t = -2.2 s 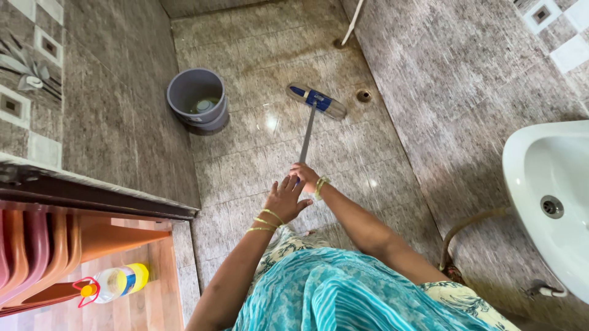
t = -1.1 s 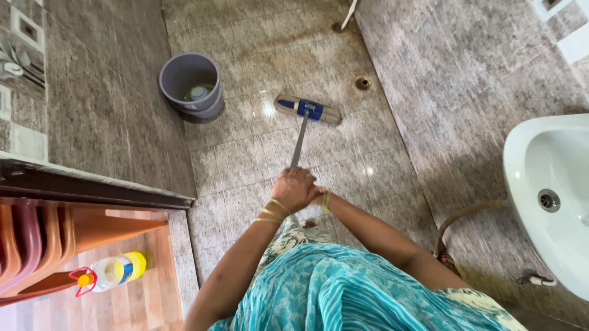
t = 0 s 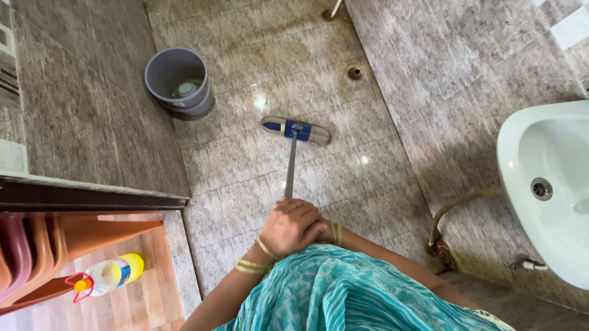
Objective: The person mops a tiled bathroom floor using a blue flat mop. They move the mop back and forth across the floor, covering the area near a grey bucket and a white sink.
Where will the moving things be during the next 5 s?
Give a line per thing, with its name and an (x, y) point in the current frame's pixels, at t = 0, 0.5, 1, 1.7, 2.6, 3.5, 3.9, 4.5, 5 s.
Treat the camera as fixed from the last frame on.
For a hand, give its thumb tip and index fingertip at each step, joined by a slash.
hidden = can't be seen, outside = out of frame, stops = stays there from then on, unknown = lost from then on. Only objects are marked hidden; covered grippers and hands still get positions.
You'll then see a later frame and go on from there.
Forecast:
blue flat mop with grey handle: (295, 132) (300, 91) (293, 147) (299, 99) (300, 122) (298, 147) (293, 117) (289, 118) (258, 137)
left hand: (321, 229)/(317, 219) (302, 196)/(292, 171) (307, 239)/(301, 220) (302, 209)/(304, 184) (306, 205)/(299, 209) (306, 243)/(295, 247) (296, 187)/(293, 193) (266, 217)/(265, 229) (288, 222)/(288, 224)
right hand: (297, 239)/(291, 233) (286, 176)/(285, 171) (287, 250)/(279, 246) (293, 179)/(290, 170) (278, 199)/(279, 192) (272, 239)/(276, 229) (273, 184)/(271, 179) (251, 222)/(255, 217) (259, 224)/(264, 215)

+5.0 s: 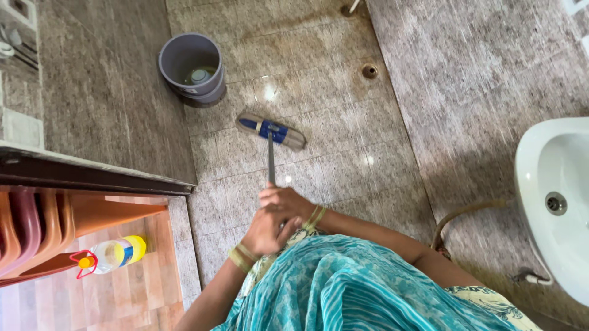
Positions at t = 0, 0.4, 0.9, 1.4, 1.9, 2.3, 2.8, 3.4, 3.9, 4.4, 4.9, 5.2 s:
blue flat mop with grey handle: (271, 132) (266, 99) (241, 146) (217, 125) (213, 117) (227, 162) (219, 124) (231, 146) (242, 146) (244, 102) (271, 137) (278, 122)
left hand: (297, 220)/(297, 222) (295, 194)/(289, 196) (278, 249)/(278, 258) (268, 225)/(269, 224) (267, 207)/(266, 213) (276, 264)/(270, 269) (274, 214)/(270, 216) (296, 245)/(283, 247) (295, 221)/(288, 223) (307, 203)/(303, 197) (331, 227)/(323, 225) (319, 197)/(316, 196)
right hand: (266, 220)/(271, 211) (265, 186)/(270, 185) (254, 254)/(257, 246) (244, 220)/(244, 213) (238, 207)/(247, 203) (247, 252)/(248, 243) (242, 201)/(247, 203) (265, 223)/(261, 218) (274, 213)/(266, 201) (283, 180)/(287, 180) (301, 203)/(301, 200) (293, 172)/(293, 178)

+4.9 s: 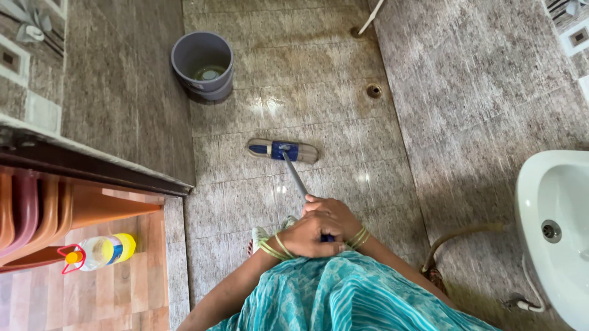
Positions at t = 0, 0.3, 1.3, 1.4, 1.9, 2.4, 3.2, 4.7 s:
blue flat mop with grey handle: (284, 152) (292, 137) (321, 147) (324, 148) (329, 110) (337, 98) (346, 118) (378, 110)
left hand: (340, 249)/(332, 245) (329, 216)/(325, 215) (341, 246)/(341, 231) (344, 244)/(341, 230) (326, 194)/(326, 182) (318, 213)/(322, 199) (332, 184)/(336, 182) (350, 188)/(359, 179)
right hand: (307, 220)/(308, 217) (302, 188)/(302, 194) (322, 219)/(324, 215) (321, 218)/(325, 215) (314, 171)/(315, 172) (314, 186)/(314, 185) (315, 168)/(318, 167) (342, 169)/(346, 172)

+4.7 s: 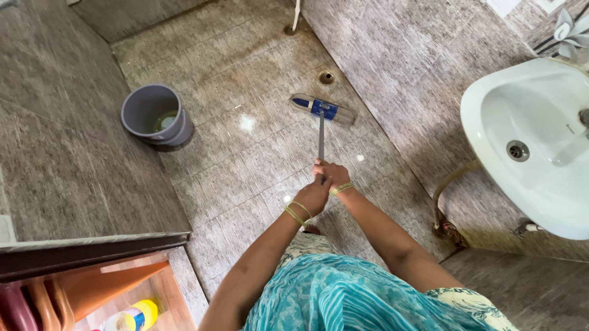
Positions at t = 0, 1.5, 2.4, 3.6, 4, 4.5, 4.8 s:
blue flat mop with grey handle: (323, 110) (329, 114) (372, 134) (394, 157) (416, 147) (377, 184) (383, 182)
left hand: (324, 195)/(330, 182) (312, 229)/(316, 213) (335, 225)/(339, 216) (347, 236)/(349, 231) (323, 229)/(341, 230) (267, 257)/(284, 260) (290, 244)/(304, 247)
right hand: (313, 177)/(318, 178) (308, 197)/(309, 195) (332, 200)/(336, 195) (344, 210)/(348, 207) (337, 204)/(340, 200) (288, 230)/(295, 224) (311, 222)/(313, 218)

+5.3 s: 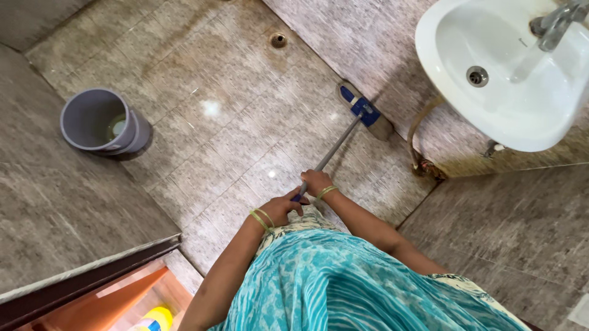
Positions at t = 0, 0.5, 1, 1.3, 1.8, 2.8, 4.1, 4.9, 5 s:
blue flat mop with grey handle: (364, 112) (274, 160) (203, 186) (186, 148) (183, 140) (134, 188) (130, 229) (153, 231) (154, 217)
left hand: (286, 220)/(300, 215) (171, 310)/(193, 295) outside/(212, 324) (225, 274)/(224, 257) (229, 268)/(227, 246) (223, 244)/(219, 234) (234, 286)/(234, 274) (231, 304)/(232, 291) (223, 288)/(227, 274)
right hand: (305, 186)/(305, 183) (208, 263)/(215, 253) (216, 294)/(213, 287) (215, 247)/(218, 238) (221, 236)/(223, 229) (207, 229)/(203, 228) (218, 259)/(213, 259) (215, 280)/(213, 275) (209, 266)/(207, 261)

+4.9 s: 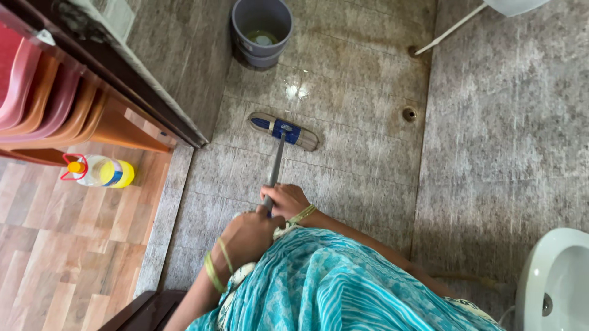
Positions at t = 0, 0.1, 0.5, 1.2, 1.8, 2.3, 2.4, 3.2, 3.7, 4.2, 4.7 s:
blue flat mop with grey handle: (284, 132) (291, 125) (318, 91) (325, 120) (342, 92) (323, 121) (325, 115) (332, 101) (334, 108) (344, 76) (329, 120)
left hand: (272, 234)/(280, 227) (273, 217)/(283, 213) (294, 197)/(298, 195) (303, 218)/(301, 214) (295, 193)/(300, 194) (331, 208)/(329, 205) (343, 198)/(343, 193) (343, 195)/(344, 169) (348, 185)/(344, 172) (333, 193)/(334, 159) (351, 242)/(345, 216)
right hand: (264, 204)/(266, 199) (268, 191)/(271, 186) (294, 163)/(299, 152) (296, 188)/(298, 181) (300, 180)/(299, 164) (307, 185)/(309, 182) (317, 174)/(316, 172) (303, 176)/(305, 158) (301, 179)/(310, 157) (308, 163)/(307, 154) (293, 204)/(289, 195)

